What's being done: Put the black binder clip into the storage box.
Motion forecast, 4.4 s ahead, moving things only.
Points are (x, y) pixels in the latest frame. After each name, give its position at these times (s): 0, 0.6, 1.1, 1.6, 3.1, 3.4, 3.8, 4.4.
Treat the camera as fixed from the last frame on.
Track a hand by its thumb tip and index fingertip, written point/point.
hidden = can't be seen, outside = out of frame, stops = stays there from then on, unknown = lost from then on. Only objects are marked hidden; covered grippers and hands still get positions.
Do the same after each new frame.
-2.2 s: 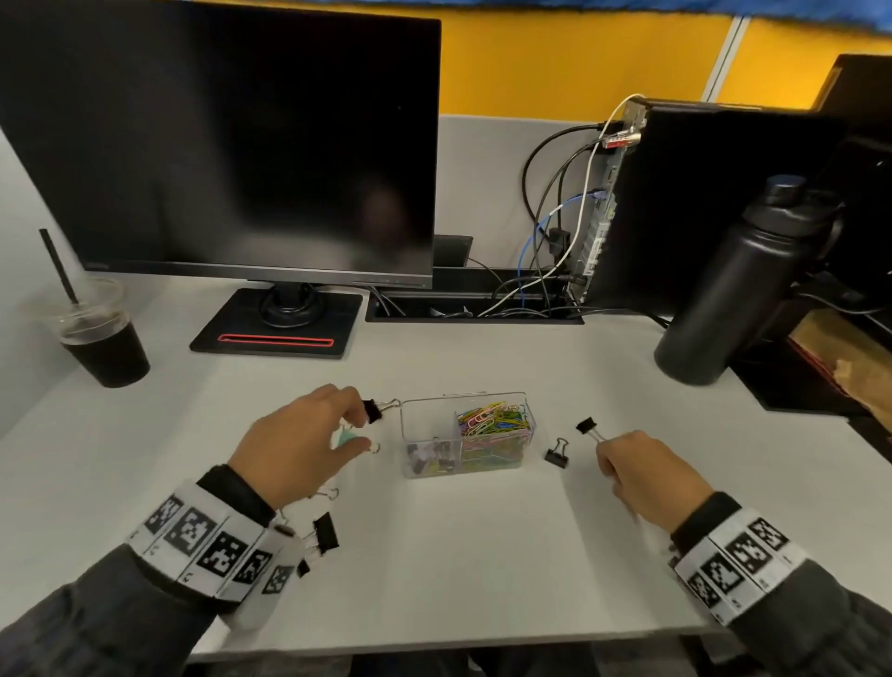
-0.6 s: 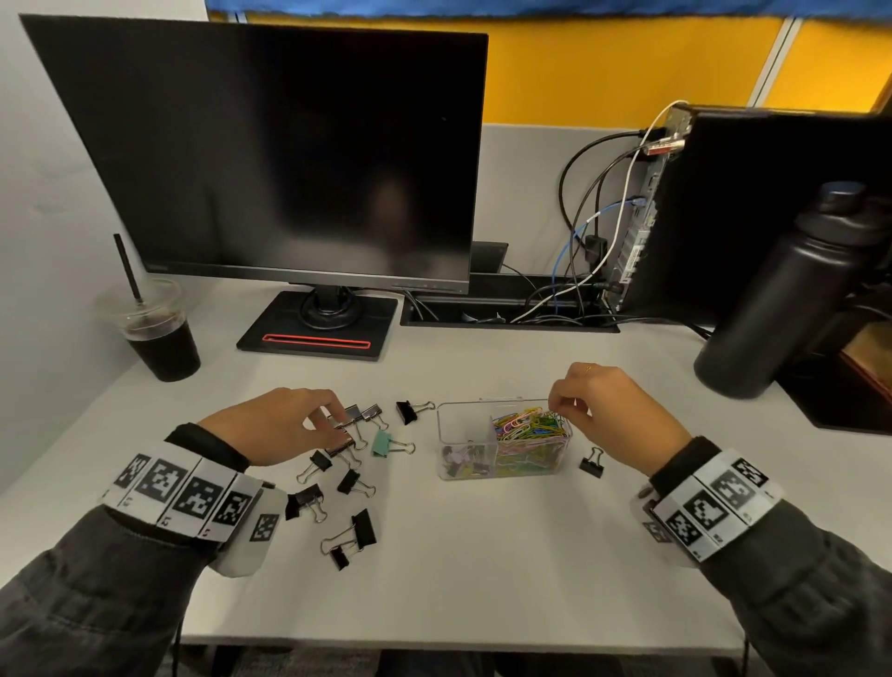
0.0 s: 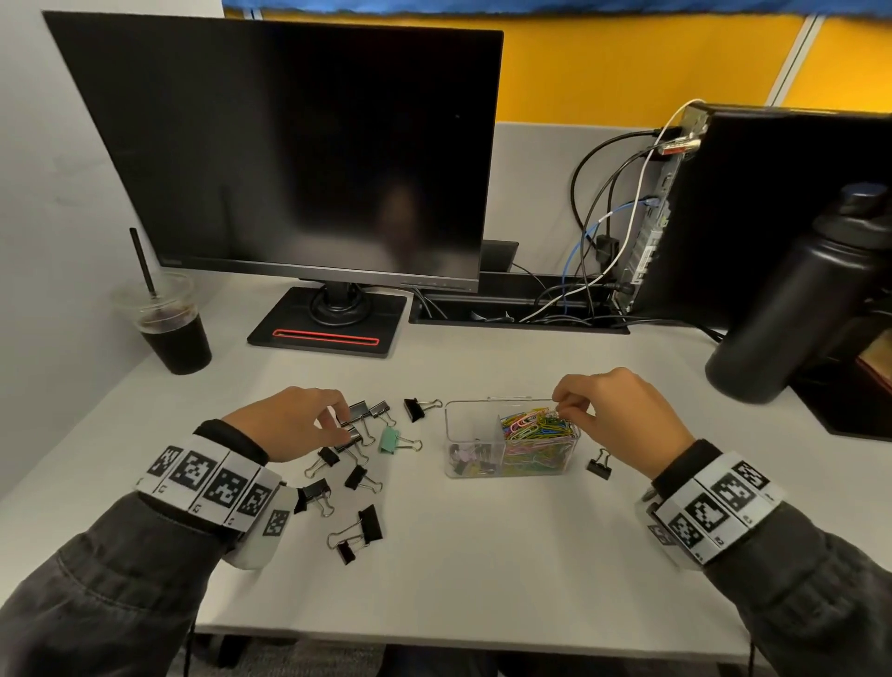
small black binder clip: (329, 455) (393, 424) (460, 393) hidden hidden hidden hidden hidden
black binder clip: (315, 490) (315, 490) hidden hidden (328, 474) (316, 442) (323, 424) (403, 399)
left hand: (352, 433)/(350, 423) (347, 459)/(328, 435) (461, 408)/(465, 385) (429, 405)/(453, 405) (320, 493)/(331, 469) (311, 458)/(322, 446) (321, 442)/(331, 428) (408, 419)/(416, 397)
right hand: (561, 403)/(553, 398) (540, 459)/(524, 396) (584, 456)/(574, 390) (602, 492)/(592, 467) (440, 475)/(423, 457) (356, 541)/(317, 537) (364, 529)/(349, 530) (502, 382)/(489, 353)

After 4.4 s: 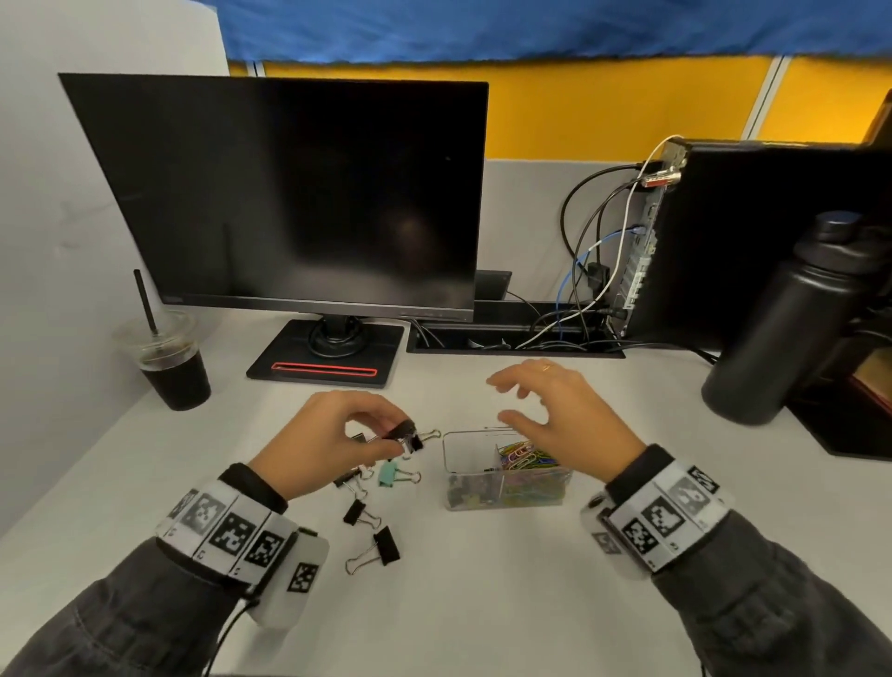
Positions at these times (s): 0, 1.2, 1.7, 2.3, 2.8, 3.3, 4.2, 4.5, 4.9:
large black binder clip: (386, 546) (386, 546) (386, 546) (386, 546) (386, 546) (386, 546) (387, 537) (402, 488) (473, 430)
black binder clip: (400, 431) (468, 467) (468, 467) (468, 467) (468, 467) hidden hidden hidden hidden
small black binder clip: (354, 512) (354, 512) (354, 512) (380, 447) (466, 427) (472, 465) hidden hidden hidden
left hand: (405, 451)/(413, 430) (481, 442)/(478, 417) (369, 502)/(375, 479) (392, 463)/(390, 444) (466, 423)/(481, 424) (448, 438)/(468, 433) (393, 563)/(400, 521) (410, 506)/(424, 481) (484, 441)/(479, 427)
right hand: (498, 412)/(484, 384) (538, 476)/(528, 413) (547, 490)/(528, 427) (637, 474)/(629, 446) (645, 478)/(640, 455) (657, 487)/(653, 478) (484, 424)/(482, 407) (629, 434)/(620, 416) (635, 485)/(627, 476)

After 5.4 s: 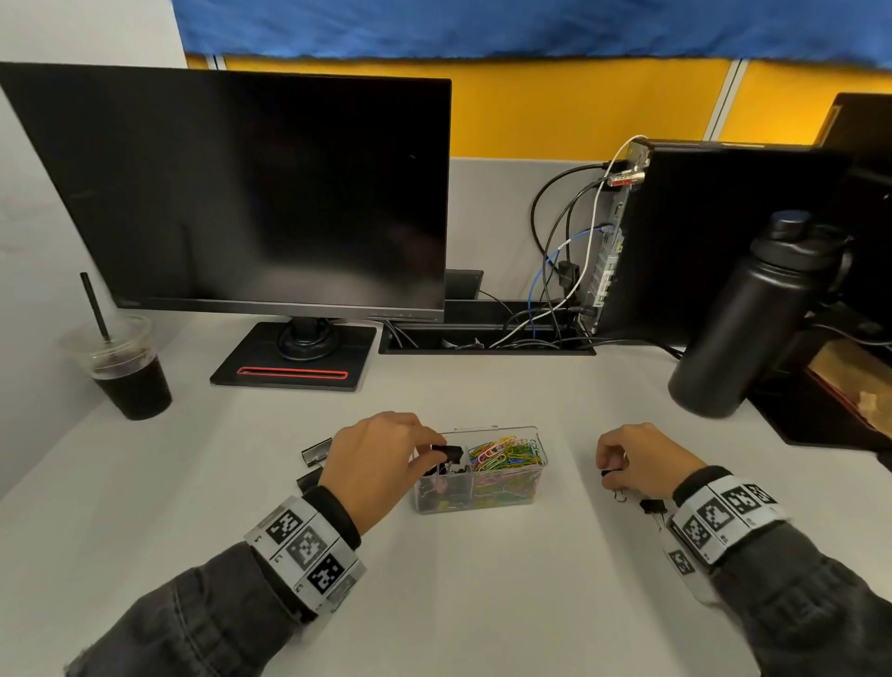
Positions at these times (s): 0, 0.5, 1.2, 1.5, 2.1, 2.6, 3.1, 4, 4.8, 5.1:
small black binder clip: (609, 473) (613, 472) (600, 422) (497, 409) hidden hidden hidden hidden hidden hidden
small black binder clip: (652, 505) (652, 505) (652, 505) (651, 506) (648, 507) (646, 508) (587, 437) (436, 462) hidden hidden
mint green binder clip: (357, 478) (357, 478) (357, 478) (357, 478) (357, 478) (357, 478) (356, 475) (358, 445) (416, 432) (437, 456)
left hand: (448, 443)/(449, 434) (454, 489)/(442, 453) (437, 482)/(426, 470) (439, 483)/(445, 460) (401, 458)/(395, 439) (360, 489)/(375, 452) (361, 486)/(375, 455) (361, 465)/(380, 428) (415, 435)/(442, 410) (441, 443)/(456, 429)
right hand: (605, 482)/(603, 473) (610, 475)/(609, 473) (601, 427)/(595, 427) (497, 423)/(497, 401) (518, 397)/(521, 389) (656, 525)/(642, 503) (587, 430)/(587, 428) (445, 442)/(441, 452) (495, 408)/(475, 412) (515, 420)/(500, 425)

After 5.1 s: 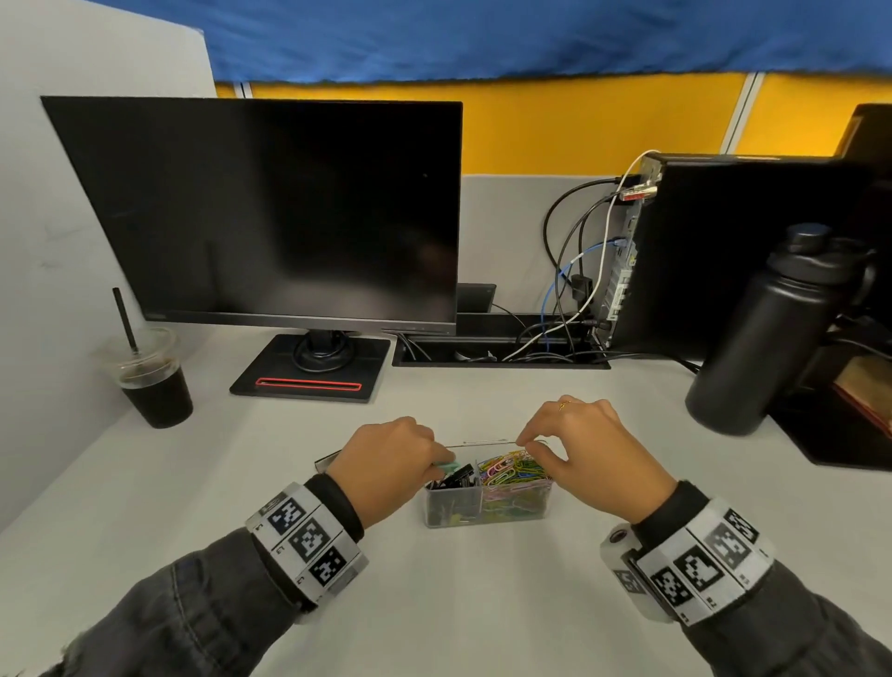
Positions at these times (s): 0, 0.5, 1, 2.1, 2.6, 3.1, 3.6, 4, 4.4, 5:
black binder clip: (393, 454) (393, 454) (393, 454) (393, 454) (393, 454) (403, 414) (446, 465) (439, 453) (457, 453) (466, 469)
left hand: (450, 456)/(466, 442) (448, 468)/(452, 463) (451, 512)/(454, 475) (449, 492)/(457, 469) (389, 447)/(390, 417) (410, 438)/(421, 407) (447, 476)/(470, 455) (448, 453)/(465, 423) (464, 458)/(478, 437) (444, 465)/(468, 453)
right hand: (525, 434)/(510, 439) (544, 428)/(533, 430) (518, 507)/(505, 423) (521, 501)/(504, 445) stops

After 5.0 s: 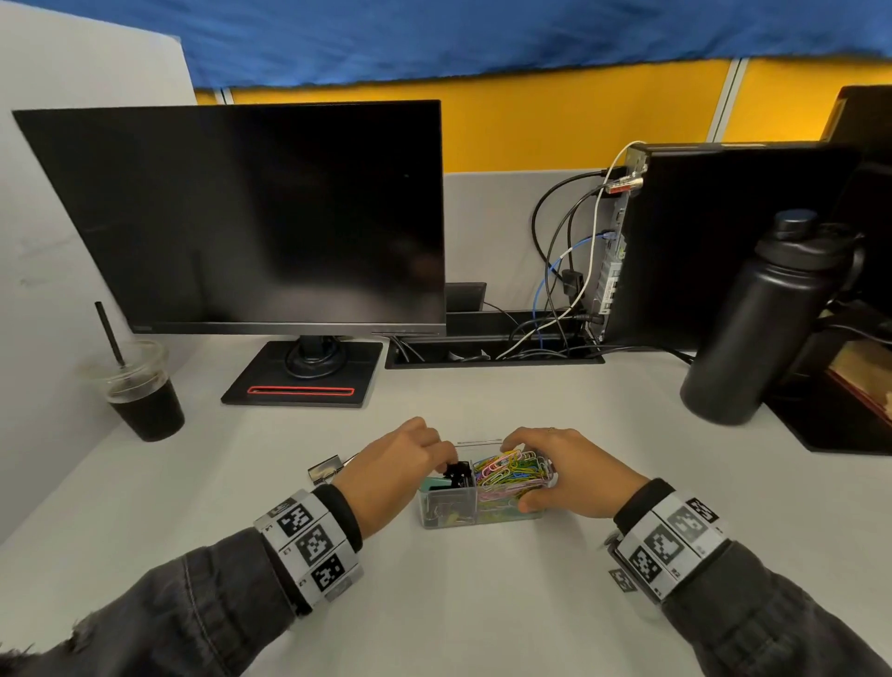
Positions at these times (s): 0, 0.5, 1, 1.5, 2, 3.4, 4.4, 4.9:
dark metallic binder clip: hidden hidden (325, 493) (415, 422) (433, 456) (435, 462) hidden hidden
small silver binder clip: hidden hidden (359, 475) (359, 475) (359, 475) (359, 475) (453, 473) hidden
left hand: (436, 468)/(460, 455) (398, 435)/(430, 419) (334, 518)/(335, 480) (415, 432)/(419, 406) (435, 470)/(437, 458) (370, 457)/(364, 450) (464, 474)/(474, 465) (468, 474)/(479, 468)

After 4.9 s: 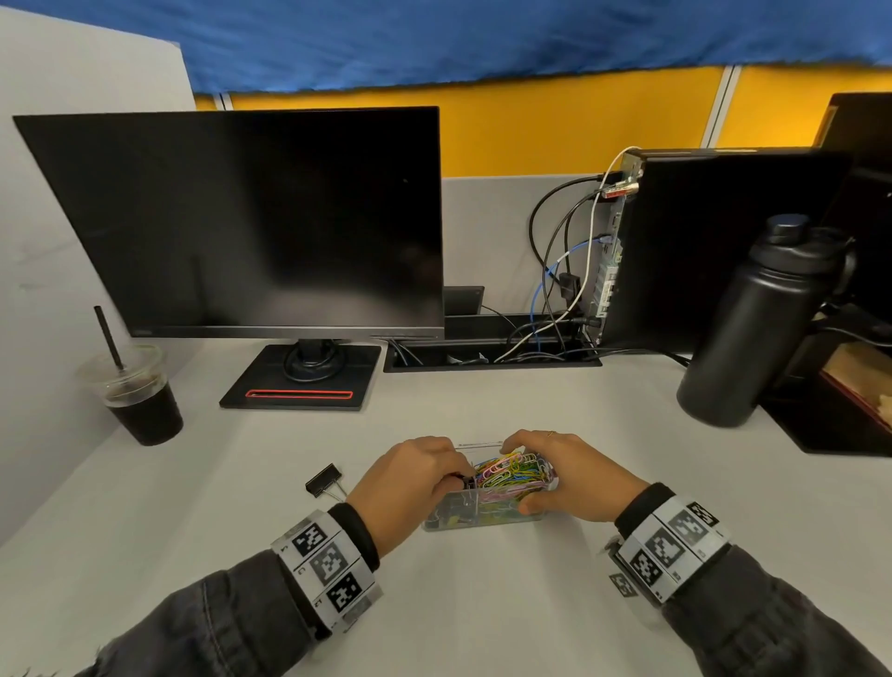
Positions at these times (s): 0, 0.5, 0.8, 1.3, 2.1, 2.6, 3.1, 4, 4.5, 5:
large dark metallic binder clip: (323, 480) (323, 480) (323, 480) (323, 480) (323, 480) (325, 481) (350, 432) (437, 462) stops
left hand: (466, 476)/(477, 470) (463, 492)/(483, 465) (463, 487)/(476, 469) (452, 506)/(461, 458) (451, 505)/(473, 451) (343, 475)/(331, 439) (359, 450)/(360, 430) (441, 469)/(454, 423) (456, 501)/(457, 414) (455, 496)/(461, 427)

